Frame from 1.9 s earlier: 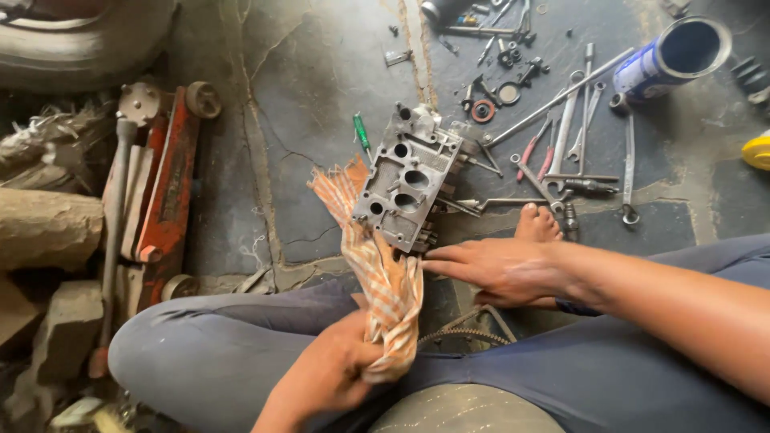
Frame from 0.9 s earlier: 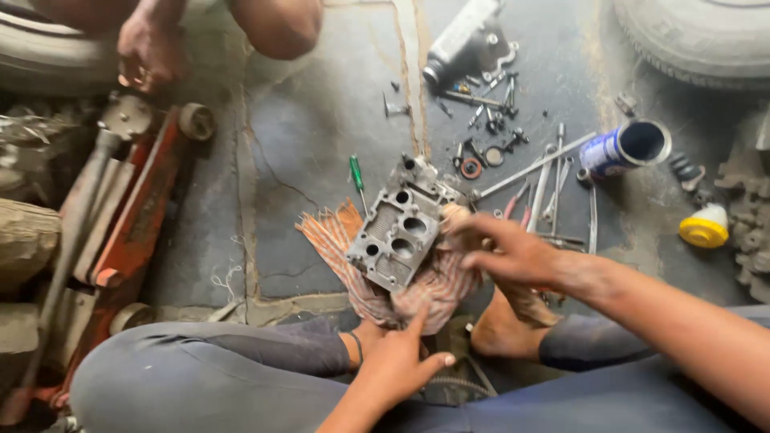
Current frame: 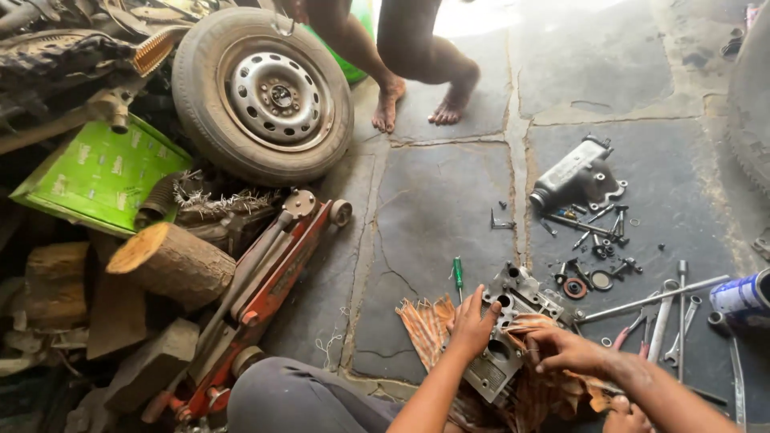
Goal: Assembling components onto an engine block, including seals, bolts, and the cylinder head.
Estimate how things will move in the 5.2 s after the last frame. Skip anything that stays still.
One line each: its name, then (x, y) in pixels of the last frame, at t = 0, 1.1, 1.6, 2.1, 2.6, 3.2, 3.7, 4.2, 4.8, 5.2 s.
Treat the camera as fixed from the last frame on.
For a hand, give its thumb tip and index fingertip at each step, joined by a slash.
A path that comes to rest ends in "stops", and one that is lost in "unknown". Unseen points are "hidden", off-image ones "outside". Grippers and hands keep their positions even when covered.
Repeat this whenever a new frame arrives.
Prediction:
orange and white striped rag: (535, 355) (520, 387) (535, 400) (518, 367) (520, 354) (527, 391) (521, 385) outside outside outside
aluminium cylinder head: (508, 337) (494, 333) (496, 340) (501, 336) (497, 337) (498, 345) (494, 339) (484, 331) (480, 318) (481, 317)
left hand: (499, 304)/(480, 286) (486, 309)/(471, 286) (484, 310)/(468, 286) (491, 313)/(475, 290) (490, 313)/(472, 290) (490, 319)/(472, 295) (480, 309)/(465, 287) (458, 297)/(456, 286) (479, 316)/(477, 322) (526, 348)/(471, 302)
right hand: (539, 377)/(538, 366) (513, 352)/(502, 337) (512, 355)/(509, 356) (534, 330)/(513, 325) (513, 336)/(508, 344) (513, 366)/(499, 331) (535, 420)/(538, 415) outside (529, 343)/(543, 316) (531, 314)/(533, 328)

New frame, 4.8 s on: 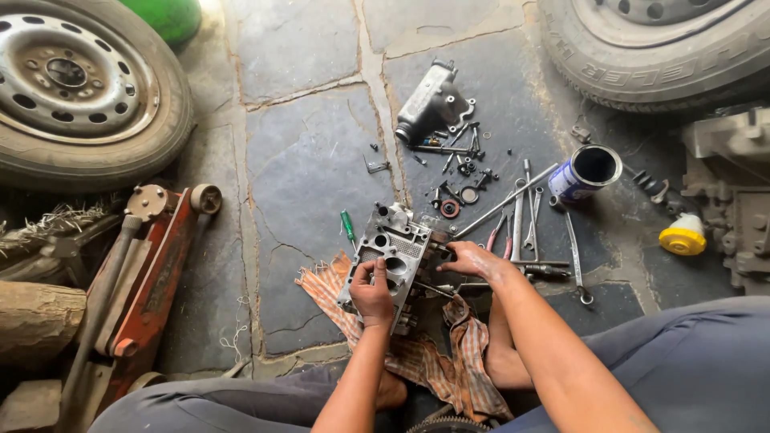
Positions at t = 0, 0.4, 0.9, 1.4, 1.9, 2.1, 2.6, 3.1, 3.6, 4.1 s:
aluminium cylinder head: (392, 262) (391, 262) (392, 262) (386, 250) (376, 242) stops
left hand: (383, 262)/(384, 268) (425, 281)/(369, 252) (410, 270)/(387, 270) (397, 260)/(378, 263) (387, 240)/(369, 243) (388, 237)/(369, 242) (397, 238)/(370, 242) (322, 281)/(326, 276) (376, 322)/(364, 320) (359, 311)/(358, 323)
right hand: (440, 273)/(450, 245) (435, 247)/(442, 258) (434, 240)/(441, 254) (430, 228)/(434, 237) (412, 212)/(419, 226) (414, 211)/(419, 226) (445, 212)/(434, 220) (420, 305)/(427, 298) (402, 331)/(382, 316) (404, 329)/(402, 320)

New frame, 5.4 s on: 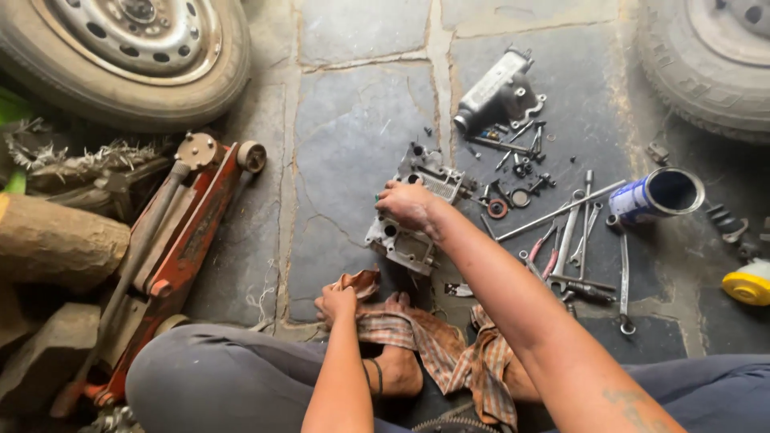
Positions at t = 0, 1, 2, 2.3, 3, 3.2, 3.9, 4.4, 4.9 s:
orange and white striped rag: (421, 334) (438, 325) stops
left hand: (350, 283)/(336, 285) (407, 166)/(403, 142) (428, 153)/(426, 128) (433, 152)/(432, 127) (432, 146)/(427, 123) (431, 145)/(427, 124) (423, 145)/(418, 126) stops
right hand: (399, 215)/(382, 208) (497, 212)/(499, 192) (589, 178)/(590, 167) (550, 178)/(553, 170) (578, 187)/(578, 171) (583, 204)/(579, 191) (568, 210)/(567, 205) (553, 173)/(557, 169) (484, 181)/(478, 162)

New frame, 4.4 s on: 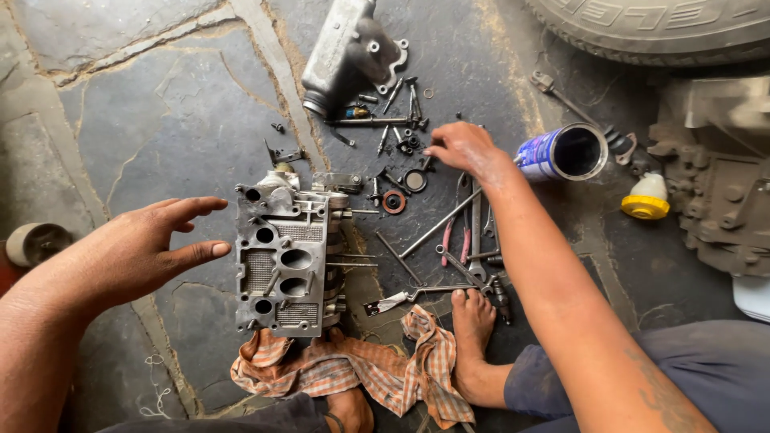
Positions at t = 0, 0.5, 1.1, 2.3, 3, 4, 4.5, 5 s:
orange and white striped rag: (361, 368) (361, 368) (361, 368) (361, 368) (361, 368) (361, 368) (361, 368) (386, 363)
small metal bracket: (284, 154) (284, 154) (282, 136) (301, 261) (308, 229) (314, 216) (304, 217) (310, 220)
left hand: (231, 250)/(220, 204) (234, 244)/(222, 202) (233, 240)/(222, 196) (319, 288)/(309, 230) (293, 239)/(304, 206) (299, 215)/(301, 204) (286, 214)/(289, 206) (293, 220)/(297, 210)
right hand: (425, 156)/(429, 148) (353, 187)/(339, 165) (301, 142)/(290, 140) (314, 249)/(308, 240) (307, 258)/(302, 213) (312, 230)/(305, 194) (390, 354)/(385, 334) (406, 294)/(404, 284)

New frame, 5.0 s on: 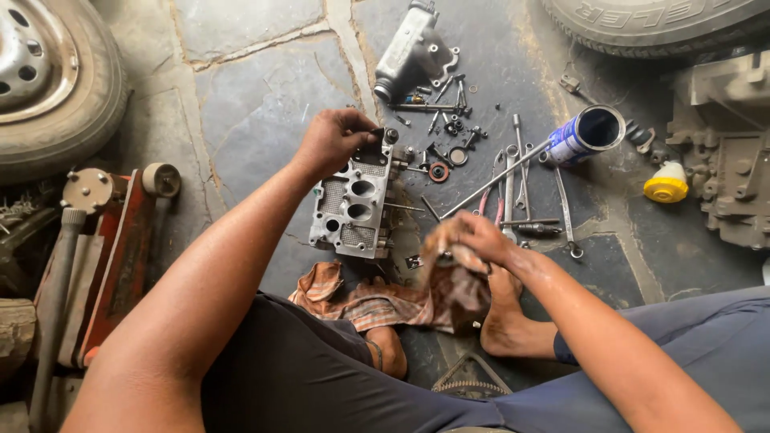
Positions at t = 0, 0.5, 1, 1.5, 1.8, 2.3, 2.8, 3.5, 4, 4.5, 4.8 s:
orange and white striped rag: (427, 298) (408, 228) (418, 232) (399, 224) (409, 227) (413, 235) (398, 245) (416, 242) (408, 262) (423, 258) (429, 253)
small metal bracket: (385, 137) (438, 159) (455, 174) (427, 173) (432, 169) (424, 172) (425, 163) (388, 119) (372, 134) (378, 140) (379, 141)
left hand: (371, 138)/(374, 131) (431, 157)/(430, 150) (450, 197)/(439, 177) (420, 182)/(403, 183) (433, 186)/(415, 187) (416, 191)/(403, 169) (423, 181)/(402, 187) (391, 129)/(391, 124) (369, 133)/(386, 123) (369, 137)/(391, 129) (375, 138)/(391, 132)
right hand: (449, 239)/(447, 234) (433, 177)/(442, 160) (445, 180)/(446, 162) (436, 172)/(430, 159) (437, 169)/(437, 163) (429, 179)/(431, 156) (426, 171)/(426, 162) (444, 212)/(438, 200) (444, 319)/(437, 304) (448, 309)/(447, 299) (466, 251)/(466, 242)

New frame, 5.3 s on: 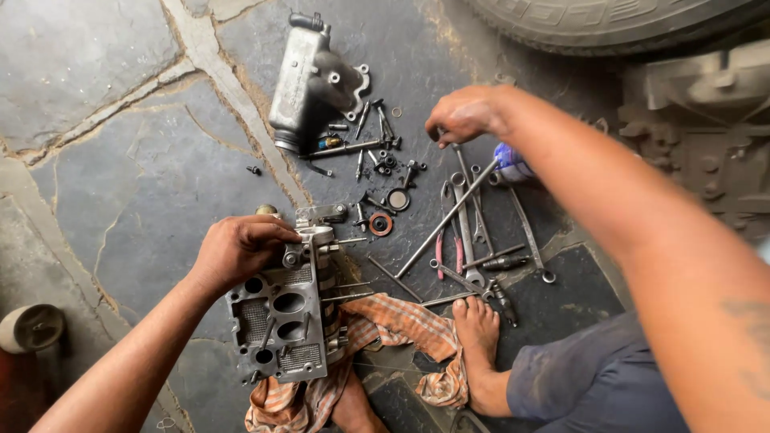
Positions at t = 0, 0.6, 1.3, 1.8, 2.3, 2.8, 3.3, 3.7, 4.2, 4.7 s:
small metal bracket: (292, 254) (292, 255) (288, 250) (280, 250) (274, 250) (274, 252) (270, 253) (272, 251) (272, 249) (286, 241)
small dark bolt: hidden (388, 145) (424, 131) (437, 114) (449, 98) (393, 146) (399, 158) (397, 146) (404, 146) (301, 184)
left hand: (278, 250)/(295, 237) (278, 250)/(294, 238) (274, 245)/(293, 230) (271, 246)/(288, 230) (269, 246)/(284, 228) (262, 247)/(282, 231) (263, 247)/(280, 231) (265, 246)/(282, 231) (263, 244)/(278, 230) (271, 241)/(271, 231)
right hand: (446, 149)/(439, 139) (392, 157)/(388, 136) (424, 126)/(414, 125) (441, 111)/(430, 116) (448, 108)/(440, 99) (396, 161)/(393, 151) (409, 155)/(399, 162) (403, 153)/(392, 150) (409, 155)/(398, 151) (306, 197)/(299, 187)

